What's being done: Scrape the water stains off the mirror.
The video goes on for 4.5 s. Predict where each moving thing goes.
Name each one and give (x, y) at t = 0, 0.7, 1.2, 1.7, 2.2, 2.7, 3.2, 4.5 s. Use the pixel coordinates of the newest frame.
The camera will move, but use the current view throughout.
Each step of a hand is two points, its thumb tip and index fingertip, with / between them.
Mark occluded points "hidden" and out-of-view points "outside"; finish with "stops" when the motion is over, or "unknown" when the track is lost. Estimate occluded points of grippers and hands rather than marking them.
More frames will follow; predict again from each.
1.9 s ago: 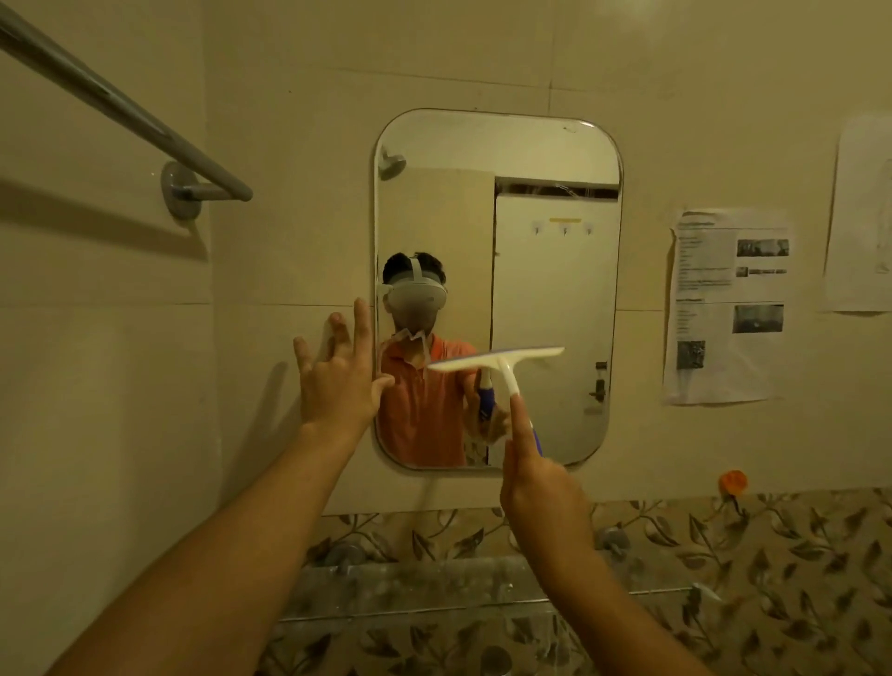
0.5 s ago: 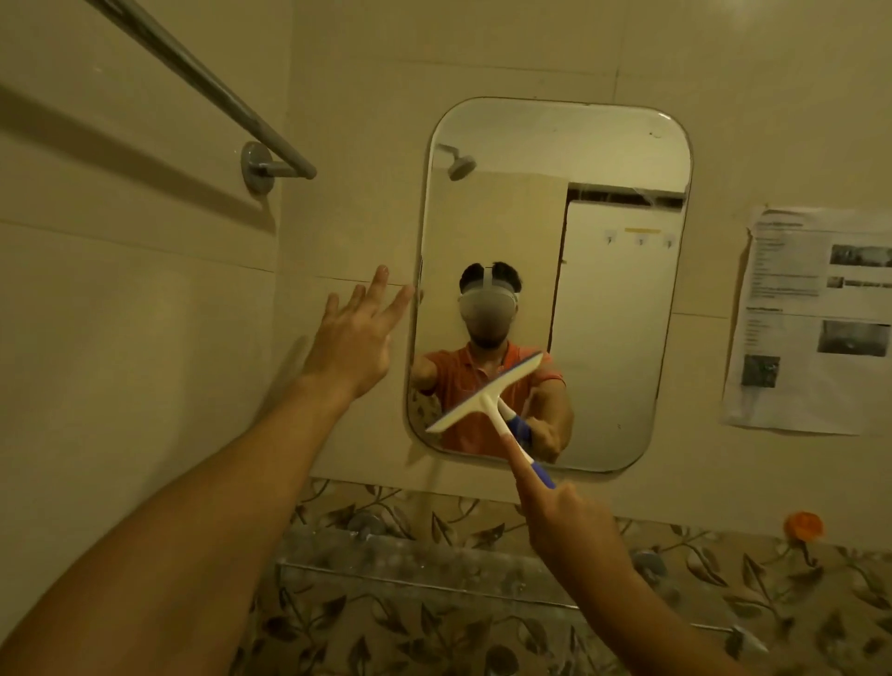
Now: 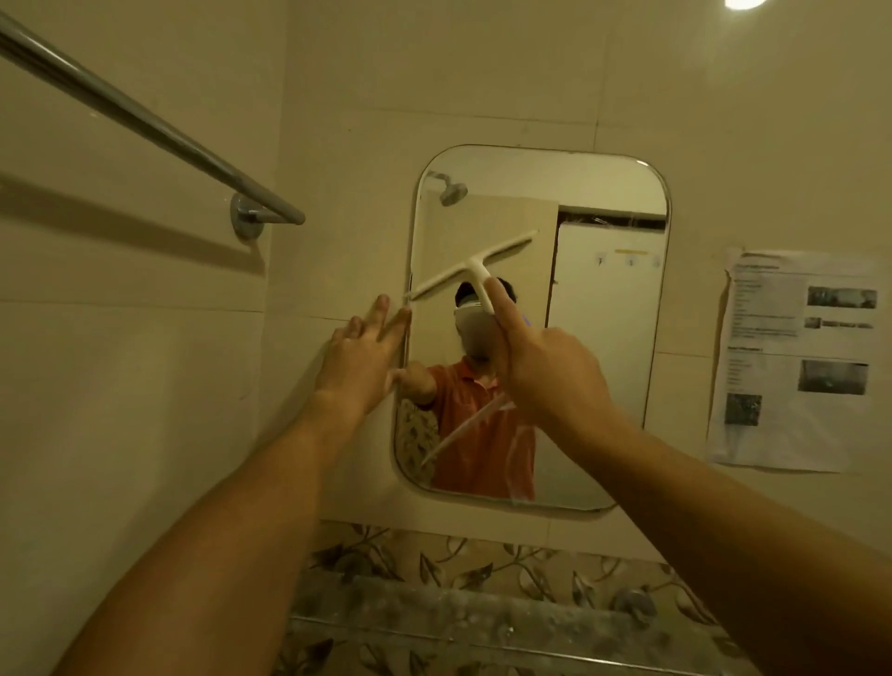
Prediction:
white and blue squeegee: (484, 280) (490, 421) (488, 314) (485, 321) (503, 400) (513, 300) (512, 350) (511, 505)
left hand: (405, 371)/(401, 301) (378, 353)/(402, 289) (392, 359)/(412, 303) (374, 352)/(419, 318) (394, 325)/(405, 276) (374, 338)/(411, 292) (369, 335)/(407, 287) (402, 360)/(407, 291)
right hand: (496, 328)/(503, 262) (515, 503)/(508, 423) (497, 369)/(503, 304) (502, 386)/(501, 322) (522, 483)/(520, 406) (520, 356)/(532, 292) (529, 426)/(529, 353) (573, 566)/(536, 513)

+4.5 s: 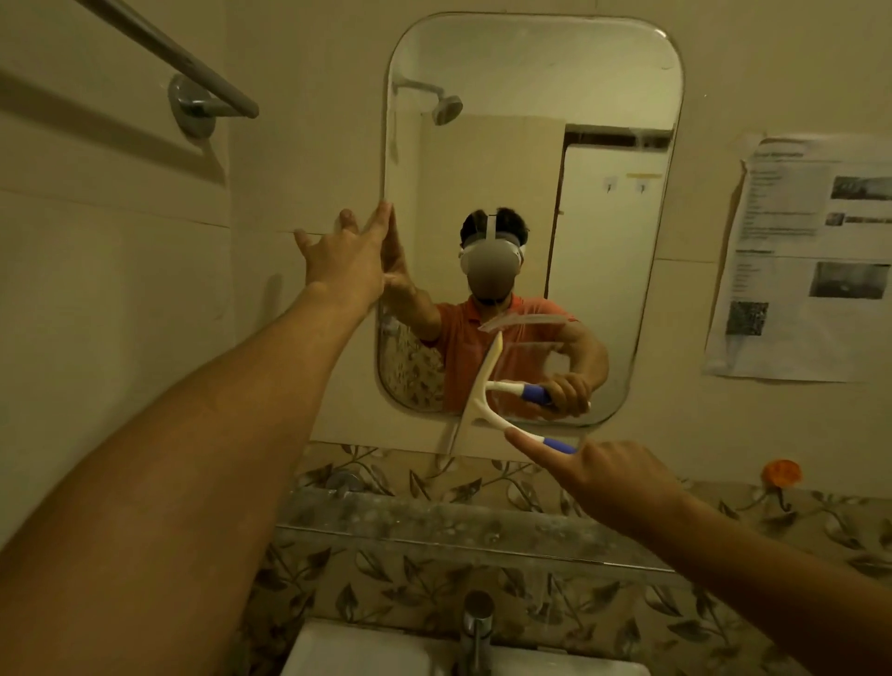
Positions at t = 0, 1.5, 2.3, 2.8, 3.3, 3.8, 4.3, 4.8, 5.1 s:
white and blue squeegee: (495, 418) (529, 420) (528, 241) (542, 395) (610, 228) (572, 401) (689, 228) (616, 383) (595, 412)
right hand: (558, 476)/(519, 422) (536, 494)/(552, 432) (534, 287)/(535, 225) (545, 460)/(565, 395) (593, 273)/(622, 214) (547, 469)/(588, 418) (666, 255)/(705, 216) (581, 429)/(623, 382) (569, 456)/(612, 408)

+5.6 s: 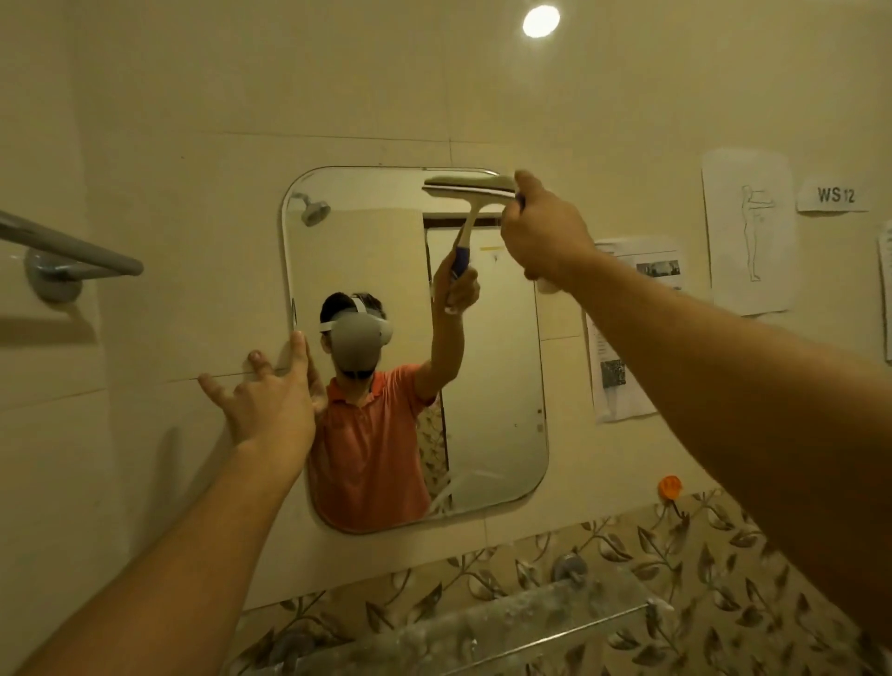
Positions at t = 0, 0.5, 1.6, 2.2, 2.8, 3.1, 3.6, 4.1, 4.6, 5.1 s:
white and blue squeegee: (520, 194) (534, 275) (501, 212) (485, 248) (501, 464) (502, 415) (396, 225) (498, 443) (395, 289) (370, 317)
left hand: (305, 400)/(293, 325) (309, 399)/(292, 326) (312, 398)/(293, 326) (309, 402)/(293, 328) (302, 408)/(294, 330) (310, 406)/(293, 329) (309, 402)/(293, 327) (319, 407)/(280, 323) (315, 408)/(273, 326) (299, 444)/(263, 339)
right hand: (513, 198)/(511, 175) (529, 290)/(532, 251) (493, 226)/(485, 203) (478, 269)/(478, 236) (504, 503)/(507, 445) (496, 445)/(489, 406) (403, 257)/(393, 206) (507, 480)/(501, 424) (394, 322)/(386, 283) (382, 355)/(369, 293)

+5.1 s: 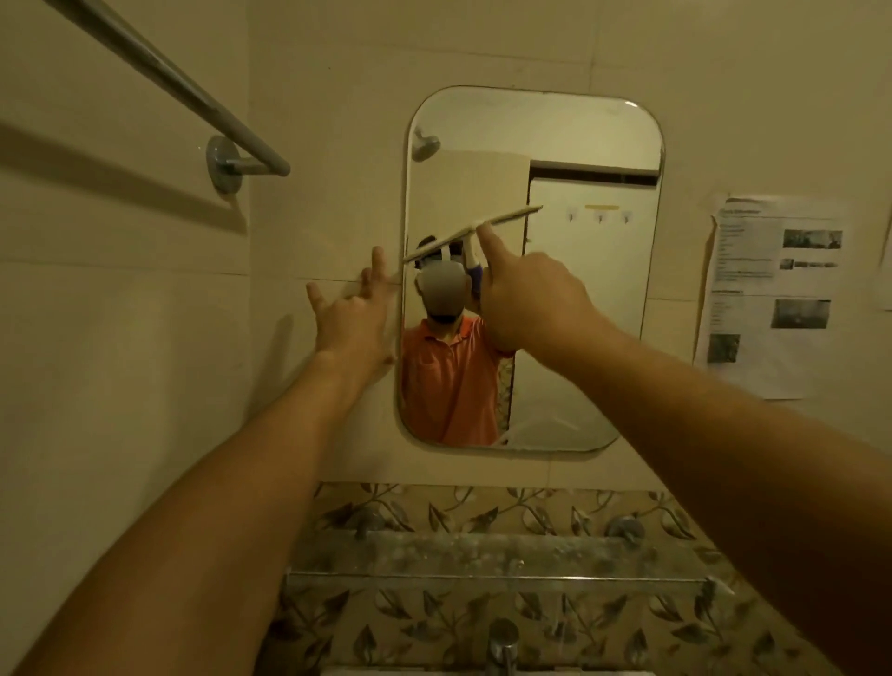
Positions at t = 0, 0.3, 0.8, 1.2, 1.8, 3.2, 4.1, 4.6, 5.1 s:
white and blue squeegee: (482, 240) (507, 346) (516, 310) (483, 202) (544, 383) (503, 467) (598, 461) (511, 409) (573, 448)
left hand: (394, 354)/(378, 251) (387, 336)/(398, 251) (406, 331)/(415, 261) (404, 338)/(383, 246) (403, 328)/(418, 257) (417, 327)/(423, 259) (425, 348)/(421, 258) stops
right hand: (487, 279)/(484, 216) (515, 393)/(512, 328) (521, 339)/(514, 299) (496, 246)/(483, 186) (563, 437)/(560, 372) (544, 537)/(511, 459) (643, 529)/(632, 469) (551, 465)/(524, 406) (616, 506)/(603, 454)

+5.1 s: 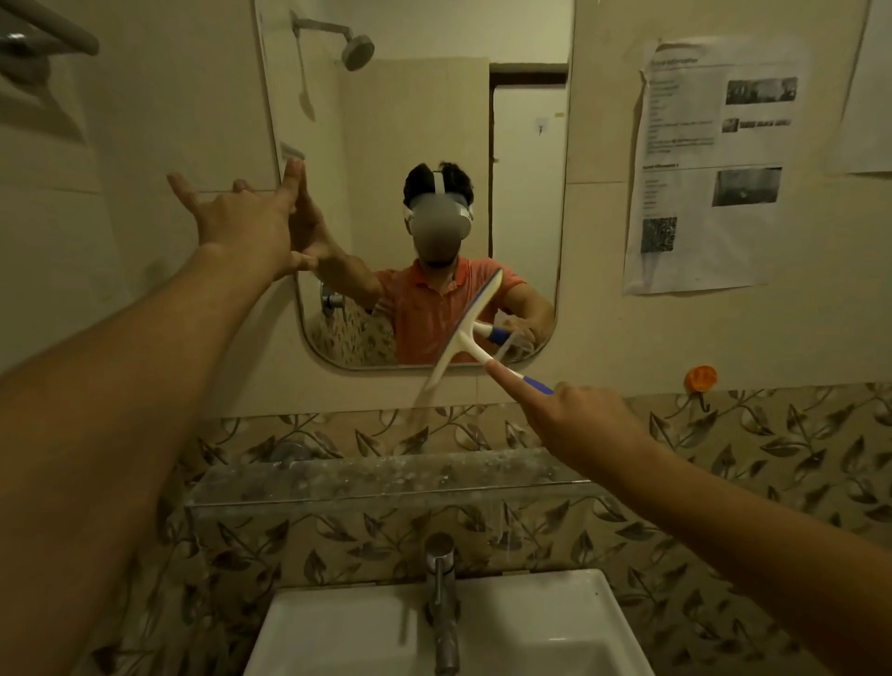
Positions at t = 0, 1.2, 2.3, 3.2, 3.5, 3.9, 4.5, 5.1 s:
white and blue squeegee: (479, 354) (500, 416) (382, 330) (476, 216) (501, 366) (454, 246) (412, 306) (387, 220)
left hand: (321, 262)/(294, 157) (314, 248)/(290, 156) (312, 264)/(292, 157) (311, 254)/(292, 153) (311, 260)/(292, 155) (311, 256)/(292, 155) (306, 249)/(292, 155) (307, 260)/(289, 154)
right hand: (533, 412)/(502, 354) (490, 457)/(514, 407) (385, 391)/(398, 323) (471, 254)/(486, 195) (498, 412)/(510, 357) (450, 294)/(455, 234) (410, 354)/(423, 288) (375, 261)/(381, 210)

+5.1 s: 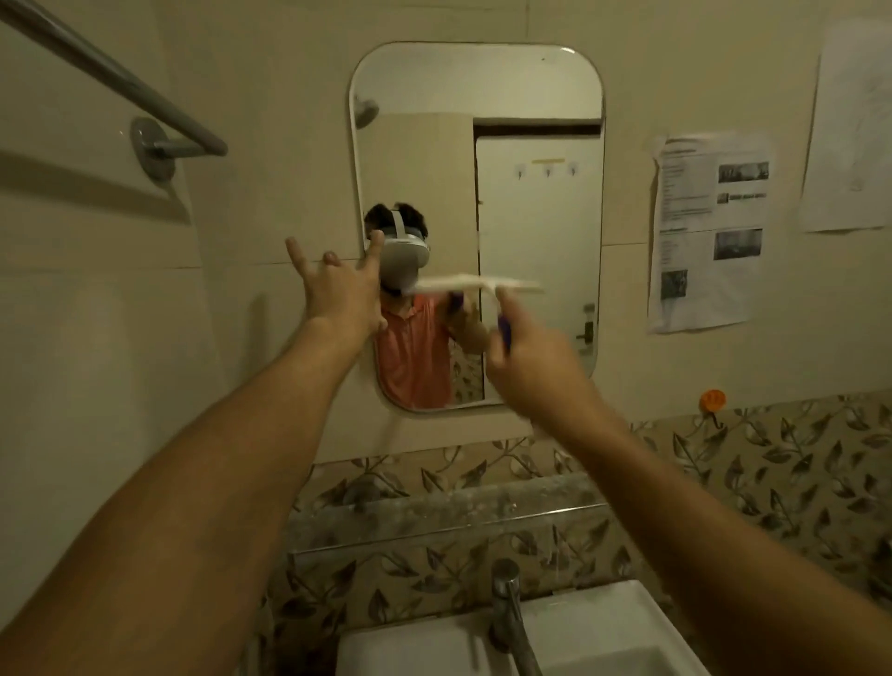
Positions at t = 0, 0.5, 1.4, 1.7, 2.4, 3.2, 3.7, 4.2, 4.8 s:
white and blue squeegee: (498, 294) (456, 245) (484, 317) (552, 207) (507, 335) (524, 170) (504, 311) (535, 347) (552, 107)
left hand: (386, 319)/(374, 230) (379, 329)/(349, 223) (326, 326)/(368, 249) (351, 337)/(366, 250) (353, 333)/(370, 249) (353, 335)/(369, 249) (356, 336)/(370, 251) (358, 331)/(372, 250) (365, 323)/(371, 247)
right hand: (490, 328)/(488, 286) (448, 272)/(457, 220) (478, 346)/(485, 295) (548, 223)/(554, 178) (505, 365)/(510, 311) (516, 197)/(521, 149) (499, 338)/(505, 287) (533, 381)/(531, 333) (546, 132)/(547, 86)

